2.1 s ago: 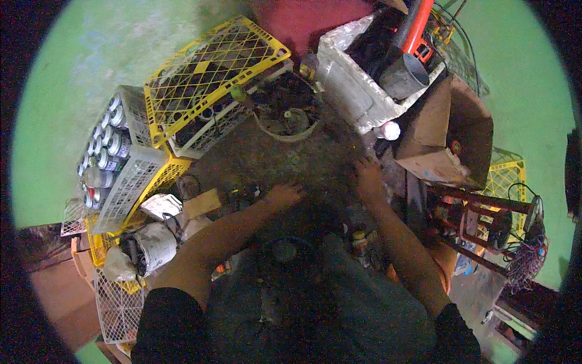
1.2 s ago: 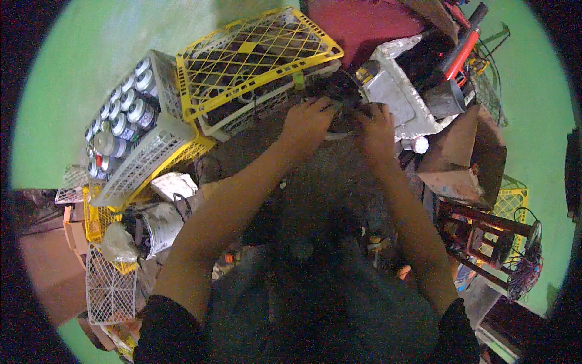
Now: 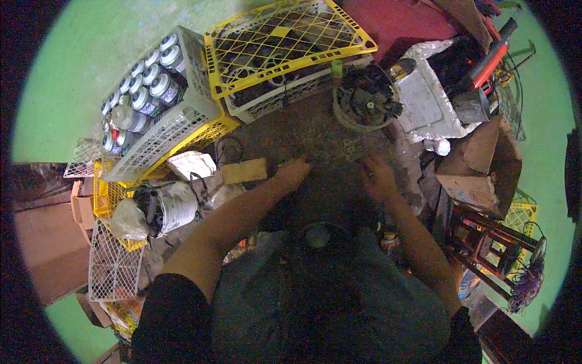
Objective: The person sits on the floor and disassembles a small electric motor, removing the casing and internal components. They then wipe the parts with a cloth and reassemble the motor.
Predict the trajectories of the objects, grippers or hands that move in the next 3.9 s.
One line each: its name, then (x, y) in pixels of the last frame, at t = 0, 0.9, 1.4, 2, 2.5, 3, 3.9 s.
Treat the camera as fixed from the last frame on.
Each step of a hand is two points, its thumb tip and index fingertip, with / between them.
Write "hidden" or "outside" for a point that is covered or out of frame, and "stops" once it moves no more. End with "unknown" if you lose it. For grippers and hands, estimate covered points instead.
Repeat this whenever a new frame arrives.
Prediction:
left hand: (302, 172)/(308, 168) (345, 123)/(348, 110) (346, 117)/(354, 99) (334, 128)/(339, 117) (339, 144)/(353, 126) (340, 149)/(353, 126) (338, 166)/(355, 153)
right hand: (363, 171)/(362, 159) (374, 164)/(373, 151) (374, 164)/(370, 149) (351, 159)/(349, 146) (394, 145)/(397, 132) (392, 127)/(391, 116) (404, 171)/(406, 158)

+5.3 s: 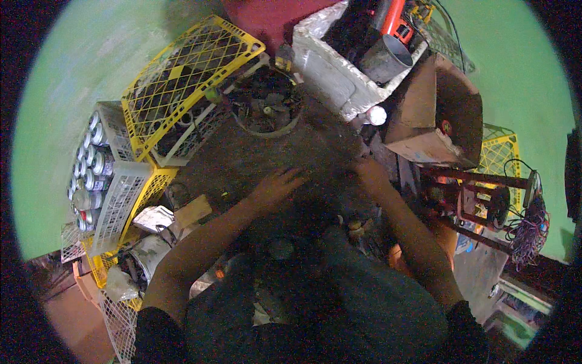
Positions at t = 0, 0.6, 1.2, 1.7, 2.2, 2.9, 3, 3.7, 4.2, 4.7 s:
left hand: (293, 197)/(307, 177) (270, 139)/(264, 104) (268, 142)/(264, 103) (271, 163)/(277, 134) (283, 204)/(300, 180) (249, 103)/(248, 98) (250, 105)/(248, 100) (309, 170)/(304, 149) (349, 206)/(353, 184) (347, 208)/(349, 185)
right hand: (358, 177)/(350, 163) (315, 92)/(314, 83) (296, 101)/(291, 89) (322, 154)/(318, 140) (336, 197)/(334, 190) (301, 90)/(305, 88) (301, 89)/(302, 88) (384, 156)/(384, 144) (382, 211)/(387, 192) (373, 210)/(378, 193)

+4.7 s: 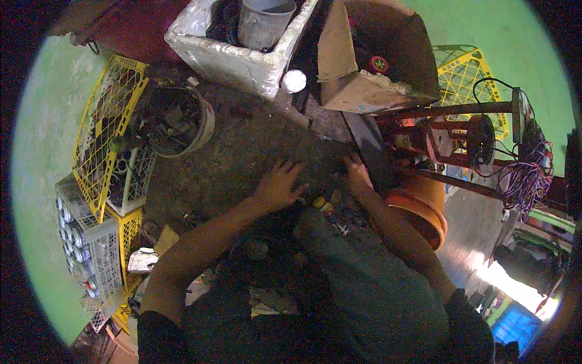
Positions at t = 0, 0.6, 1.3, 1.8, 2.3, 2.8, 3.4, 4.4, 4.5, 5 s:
handful of dark metal scraps: hidden (288, 157) (251, 162) (202, 172) (195, 169) (200, 167) (186, 165) hidden hidden hidden
left hand: (306, 188)/(302, 163) (279, 147)/(295, 149) (241, 152)/(251, 149) (190, 159)/(202, 154) (187, 158)/(200, 150) (193, 159)/(202, 147) (166, 151)/(182, 135) (271, 164)/(270, 156) (277, 166)/(277, 160) (286, 173)/(283, 166)
right hand: (341, 177)/(341, 158) (291, 159)/(293, 146) (254, 143)/(255, 133) (208, 103)/(209, 96) (193, 174)/(186, 160) (188, 114)/(187, 100) (191, 163)/(179, 149) (349, 178)/(356, 164) (349, 176)/(356, 166) (326, 218)/(326, 197)

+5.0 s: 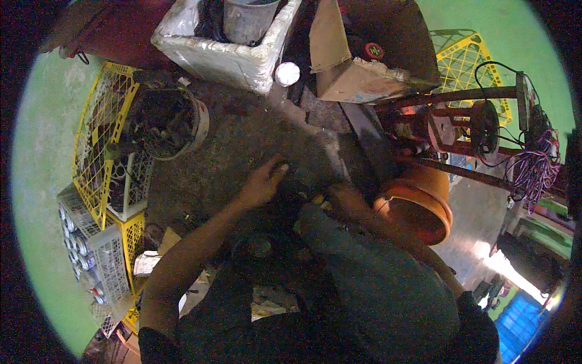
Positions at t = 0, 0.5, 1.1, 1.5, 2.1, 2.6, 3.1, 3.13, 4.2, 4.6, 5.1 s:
small bottle with yellow cap: (326, 205) (327, 158) (393, 45) (353, 31) (353, 31) (353, 31) (353, 31) (353, 31) (353, 31) (353, 31) hidden
metal motor frame with shaft: hidden hidden hidden hidden hidden hidden (347, 225) (347, 225) (318, 201) (320, 217) outside
left hand: (285, 168)/(281, 160) (292, 175)/(283, 161) (302, 133)/(294, 81) (257, 176)/(246, 137) unknown
right hand: (328, 212)/(328, 190) (323, 167)/(327, 139) (397, 69)/(419, 50) (387, 75)/(406, 36) unknown

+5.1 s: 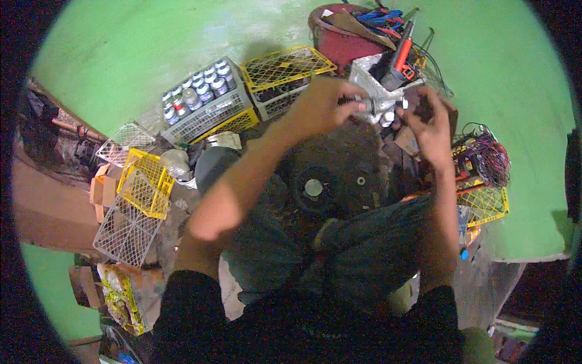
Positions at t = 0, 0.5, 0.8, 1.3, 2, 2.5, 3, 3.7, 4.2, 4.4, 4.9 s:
dark round plastic basin: (315, 189) (315, 189) (315, 189) (315, 189) (315, 189) (317, 191) (326, 174) (318, 162) stops
metal motor frame with shaft: (377, 106) (335, 64) (334, 81) (329, 95) hidden hidden hidden hidden hidden hidden hidden
left hand: (363, 108)/(363, 96) (323, 67)/(322, 61) (321, 92)/(321, 82) (319, 119)/(317, 103) (277, 192)/(269, 191) (308, 205)/(297, 205) (314, 186)/(301, 186) (277, 219)/(271, 224) (285, 221)/(288, 227) (284, 220)/(289, 225) (275, 226)/(284, 234)
right hand: (402, 110)/(408, 94) (347, 60)/(350, 56) (348, 77)/(349, 75) (345, 92)/(344, 84) (300, 160)/(297, 154) (336, 173)/(340, 168) (346, 180)/(352, 176) (324, 217)/(328, 218) (319, 220)/(321, 213) (318, 211)/(325, 207) (306, 223)/(297, 208)

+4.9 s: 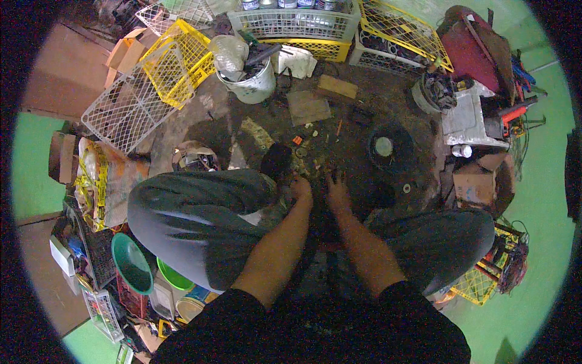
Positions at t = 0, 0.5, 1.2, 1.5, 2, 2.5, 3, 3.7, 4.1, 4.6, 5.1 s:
handful of small parts and wire bits: (316, 175) (316, 175) (322, 170) (316, 166) (301, 170) (293, 171) (292, 172) (305, 165) (309, 162) (291, 160) (288, 161)
left hand: (295, 172)/(297, 183) (296, 172)/(300, 180) (315, 156)/(326, 156) (309, 152)/(320, 148) (292, 159)/(299, 156) (282, 159)/(291, 155) (281, 161)/(291, 155) (296, 149)/(306, 142) (303, 144)/(312, 141) (278, 151)/(289, 146) (275, 155)/(287, 151)
right hand: (330, 191)/(331, 171) (334, 191)/(330, 173) (329, 165)/(330, 161) (328, 158)/(333, 150) (327, 185)/(346, 176) (318, 177)/(331, 162) (314, 181)/(323, 168) (331, 152)/(340, 142) (308, 159)/(313, 150) (319, 171)/(328, 152) (312, 180)/(315, 160)

